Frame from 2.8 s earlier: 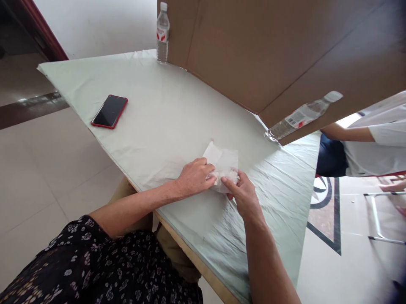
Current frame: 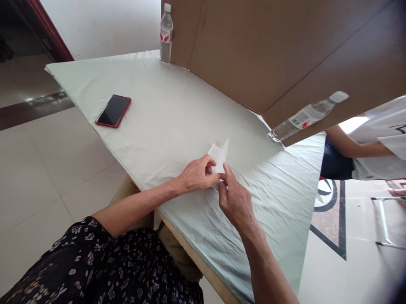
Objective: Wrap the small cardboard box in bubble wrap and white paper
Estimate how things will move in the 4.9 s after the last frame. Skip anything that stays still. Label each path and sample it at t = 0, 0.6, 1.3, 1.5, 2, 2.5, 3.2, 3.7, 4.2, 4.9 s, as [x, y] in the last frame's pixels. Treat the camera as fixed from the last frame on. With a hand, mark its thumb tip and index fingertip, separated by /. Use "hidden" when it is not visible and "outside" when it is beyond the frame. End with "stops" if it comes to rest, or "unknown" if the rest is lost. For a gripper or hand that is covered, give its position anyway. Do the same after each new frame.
small cream cardboard box with red logo: hidden hidden hidden hidden hidden hidden [216, 176] [213, 176] [212, 177] [206, 171]
translucent white bubble wrap sheet: [218, 163] [216, 162] [217, 163] [218, 161] [219, 180] [213, 182] [217, 171] [214, 172] [213, 174] [206, 171]
left hand: [219, 176]/[214, 168] [213, 179]/[220, 170] [214, 180]/[217, 175] [213, 180]/[215, 177] [212, 178]/[213, 163] [202, 182]/[212, 176] [215, 177]/[220, 162] [214, 174]/[221, 166] [211, 172]/[215, 168] [209, 163]/[210, 165]
right hand: [221, 183]/[221, 164] [221, 167]/[220, 154] [214, 158]/[219, 158] [216, 156]/[217, 157] [221, 183]/[215, 175] [218, 186]/[214, 173] [224, 168]/[216, 167] [219, 169]/[216, 168] [218, 161]/[217, 161] [214, 169]/[210, 165]

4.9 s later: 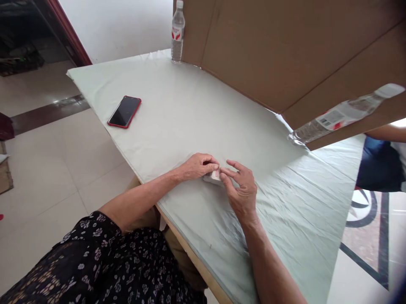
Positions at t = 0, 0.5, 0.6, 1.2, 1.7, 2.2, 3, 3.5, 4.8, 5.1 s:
small cream cardboard box with red logo: [214, 176] [219, 176] [217, 176] [220, 174] [218, 174] [216, 172] [220, 174] [221, 184] [218, 179] [219, 174]
translucent white bubble wrap sheet: [214, 176] [220, 176] [218, 176] [221, 175] [219, 175] [216, 172] [221, 174] [225, 174] [228, 170] [233, 166]
left hand: [218, 167]/[219, 169] [217, 167]/[219, 168] [218, 167]/[220, 168] [209, 180]/[222, 155] [207, 178]/[217, 152] [209, 177]/[220, 153] [210, 179]/[226, 153] [218, 187]/[224, 163] [211, 167]/[208, 167] [197, 157]/[195, 160]
right hand: [223, 174]/[219, 170] [218, 182]/[225, 167] [217, 182]/[221, 170] [217, 182]/[231, 163] [228, 179]/[233, 168] [223, 175]/[221, 172] [238, 157]/[234, 158] [247, 138]/[243, 141] [242, 169]/[237, 169] [252, 169]/[252, 174]

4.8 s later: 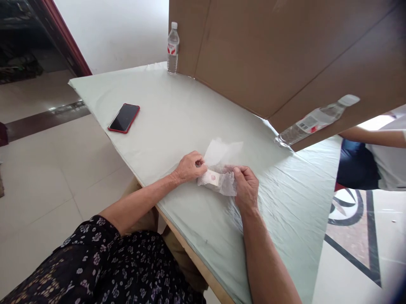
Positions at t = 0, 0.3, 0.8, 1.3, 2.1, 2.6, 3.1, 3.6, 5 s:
small cream cardboard box with red logo: [212, 178] [213, 174] [215, 174] [215, 174] [265, 183] [267, 190] stops
translucent white bubble wrap sheet: [220, 168] [225, 165] [222, 167] [216, 172] [216, 172] [215, 170] [213, 171] [214, 175] [214, 175]
left hand: [206, 168]/[203, 167] [193, 159]/[191, 161] [207, 168]/[214, 156] [198, 157]/[195, 162] [194, 171]/[200, 162] [194, 170]/[200, 160] [197, 186]/[204, 164] [196, 182]/[202, 161] [195, 180]/[202, 160]
right hand: [233, 168]/[229, 169] [243, 169]/[243, 173] [240, 167]/[239, 165] [208, 200]/[202, 195] [254, 186]/[264, 176] [207, 187]/[214, 170] [206, 190]/[213, 171] [257, 184]/[269, 175] [215, 186]/[219, 170]

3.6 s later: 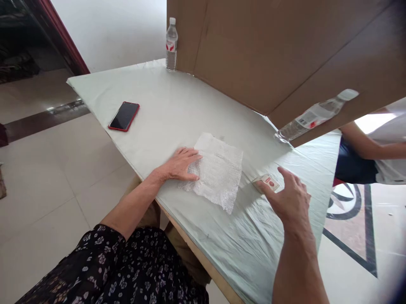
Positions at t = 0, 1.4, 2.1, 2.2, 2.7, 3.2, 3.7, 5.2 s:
small cream cardboard box with red logo: [268, 184] [268, 184] [268, 184] [217, 169] [213, 172] hidden hidden hidden
translucent white bubble wrap sheet: [214, 171] [214, 171] [217, 161] [218, 159] [217, 160] [218, 159] [213, 159] [224, 161]
left hand: [197, 180]/[202, 159] [195, 177]/[202, 158] [214, 171]/[214, 162] [214, 164]/[212, 164] [210, 167]/[211, 167] [210, 167]/[208, 167] [191, 159]/[193, 153] [207, 170]/[212, 176]
right hand: [257, 180]/[268, 171] [215, 183]/[219, 167] [225, 167]/[224, 170] [223, 165]/[222, 168] [218, 167]/[218, 170] [214, 172]/[212, 170] [211, 172]/[207, 168] [215, 174]/[214, 161]

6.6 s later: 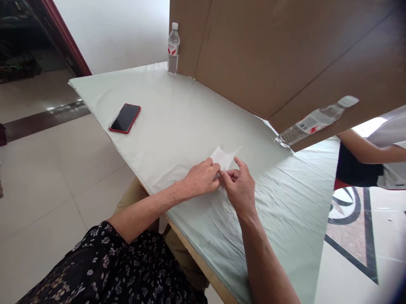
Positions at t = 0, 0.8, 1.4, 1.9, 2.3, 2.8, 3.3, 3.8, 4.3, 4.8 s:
translucent white bubble wrap sheet: [224, 164] [220, 166] [221, 165] [222, 166] [221, 179] [218, 178] [217, 176] [215, 174] [215, 175] [214, 178]
left hand: [215, 177]/[216, 175] [215, 178]/[216, 170] [216, 179]/[223, 168] [215, 177]/[213, 162] [217, 176]/[214, 169] [207, 185]/[218, 171] [216, 186]/[217, 175] [218, 185]/[216, 170] [216, 185]/[214, 172] [216, 186]/[220, 175]
right hand: [222, 170]/[233, 157] [233, 171]/[238, 164] [217, 160]/[221, 161] [221, 159]/[220, 158] [219, 181]/[214, 174] [220, 182]/[216, 171] [223, 175]/[217, 176] [214, 181]/[220, 163] [217, 181]/[221, 167] [217, 179]/[216, 174]

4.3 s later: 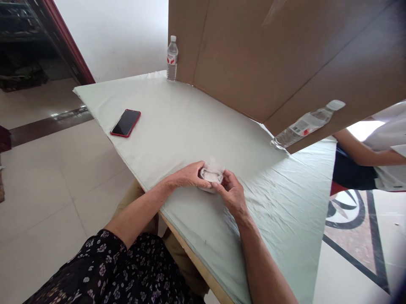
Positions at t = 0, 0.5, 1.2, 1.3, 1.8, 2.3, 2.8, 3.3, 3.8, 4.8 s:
left hand: [212, 185]/[210, 173] [211, 187]/[216, 176] [211, 182]/[213, 180] [212, 181]/[213, 178] [208, 175]/[211, 172] [207, 174]/[210, 172] [208, 171]/[212, 165] [207, 181]/[210, 159] [206, 179]/[213, 160] [212, 175]/[212, 161]
right hand: [213, 181]/[218, 168] [213, 180]/[213, 175] [213, 165]/[213, 168] [214, 167]/[213, 170] [213, 172]/[210, 174] [219, 178]/[215, 179] [209, 182]/[217, 166] [213, 180]/[223, 164] [212, 180]/[218, 167] [221, 166]/[218, 167]

